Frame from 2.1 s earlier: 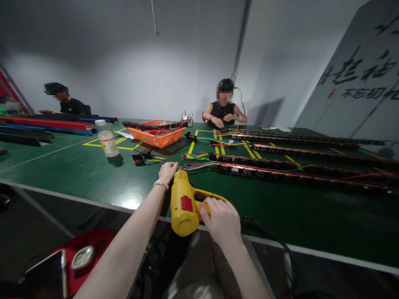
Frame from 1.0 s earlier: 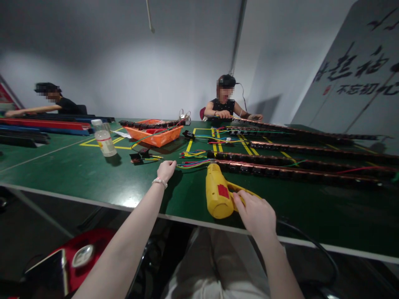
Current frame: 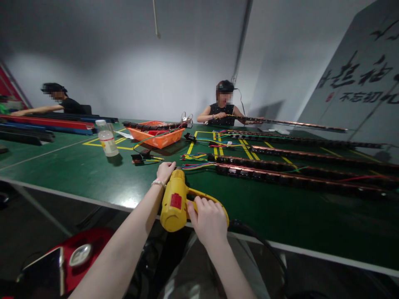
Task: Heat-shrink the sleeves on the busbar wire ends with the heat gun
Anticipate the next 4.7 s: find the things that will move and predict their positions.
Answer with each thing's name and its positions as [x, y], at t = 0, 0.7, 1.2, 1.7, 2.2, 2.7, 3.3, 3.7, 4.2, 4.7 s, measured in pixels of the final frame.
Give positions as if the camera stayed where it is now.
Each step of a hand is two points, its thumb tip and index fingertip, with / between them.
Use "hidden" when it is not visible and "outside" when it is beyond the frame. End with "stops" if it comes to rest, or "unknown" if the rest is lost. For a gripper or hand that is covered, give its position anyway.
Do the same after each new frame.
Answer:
yellow heat gun: [176, 201] [202, 205] [222, 202] [226, 200] [200, 204] [181, 206] [188, 207] [210, 203] [223, 198] [195, 202]
right hand: [191, 202]/[195, 207] [221, 203]/[221, 208] [240, 202]/[240, 205] [244, 202]/[244, 205] [219, 206]/[221, 212] [199, 205]/[201, 211] [206, 205]/[209, 212] [229, 202]/[229, 207] [241, 200]/[244, 208] [213, 205]/[217, 212]

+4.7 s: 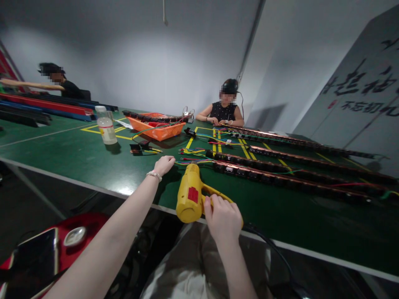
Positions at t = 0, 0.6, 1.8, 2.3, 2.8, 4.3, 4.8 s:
yellow heat gun: [191, 194] [178, 198] [216, 192] [197, 194] [174, 196] [220, 193] [207, 194]
right hand: [209, 198]/[211, 205] [197, 199]/[199, 205] [233, 195]/[236, 204] [213, 198]/[215, 203] [191, 198]/[194, 203] [238, 196]/[240, 204] [225, 199]/[226, 206]

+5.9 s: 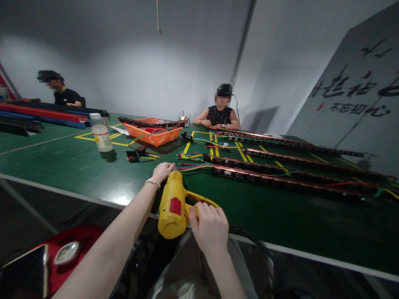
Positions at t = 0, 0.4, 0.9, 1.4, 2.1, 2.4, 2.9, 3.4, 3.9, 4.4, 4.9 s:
yellow heat gun: [174, 206] [190, 205] [215, 198] [217, 199] [179, 205] [171, 206] [190, 204] [212, 198] [218, 197] [211, 196] [201, 198]
right hand: [193, 207]/[195, 214] [209, 204]/[210, 210] [233, 200]/[234, 206] [235, 204]/[236, 210] [197, 207]/[198, 213] [189, 208]/[191, 214] [209, 201]/[210, 210] [229, 199]/[229, 203] [235, 200]/[231, 198] [205, 209]/[218, 186] [191, 214]/[207, 186]

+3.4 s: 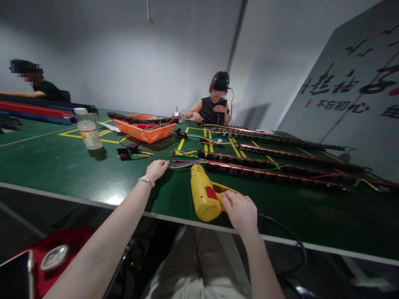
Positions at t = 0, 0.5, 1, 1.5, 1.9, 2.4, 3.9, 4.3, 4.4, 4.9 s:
yellow heat gun: [206, 194] [212, 192] [206, 191] [196, 194] [174, 199] [187, 198] [217, 192] stops
right hand: [223, 194]/[224, 198] [229, 194]/[226, 193] [200, 204]/[212, 182] [186, 210]/[202, 182] [159, 228]/[179, 186] [178, 225]/[189, 184] [213, 204]/[222, 181] stops

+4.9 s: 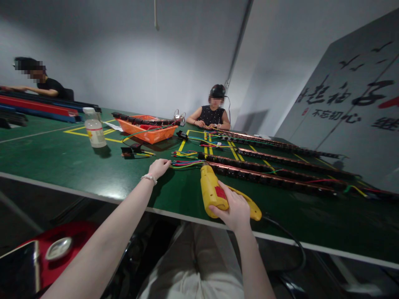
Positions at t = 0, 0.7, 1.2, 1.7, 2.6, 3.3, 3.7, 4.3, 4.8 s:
yellow heat gun: [216, 193] [202, 194] [176, 198] [173, 197] [203, 190] [205, 191] [181, 195] [175, 196] [202, 189]
right hand: [210, 203]/[220, 182] [194, 206]/[208, 183] [161, 221]/[181, 185] [158, 223]/[179, 185] [198, 203]/[208, 180] [194, 206]/[212, 181] [166, 225]/[188, 182] [162, 229]/[180, 184] [193, 215]/[207, 179]

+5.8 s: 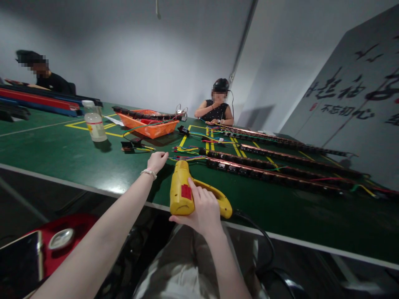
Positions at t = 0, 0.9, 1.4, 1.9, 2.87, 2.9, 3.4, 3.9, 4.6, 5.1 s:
yellow heat gun: [183, 190] [191, 195] [181, 186] [180, 184] [192, 186] [192, 186] [208, 185] [203, 187] [177, 185] [190, 186]
left hand: [168, 153]/[167, 161] [174, 163]/[176, 160] [175, 158]/[175, 158] [174, 156]/[175, 157] [175, 155]/[174, 160] [175, 155]/[174, 161] [177, 158]/[175, 160] [177, 157]/[176, 158] stops
right hand: [168, 221]/[191, 179] [182, 224]/[196, 182] [169, 213]/[188, 175] [170, 209]/[186, 173] [206, 204]/[214, 189] [206, 204]/[214, 190] [221, 203]/[230, 195] [211, 206]/[225, 202] [189, 203]/[201, 196] [201, 203]/[212, 197]

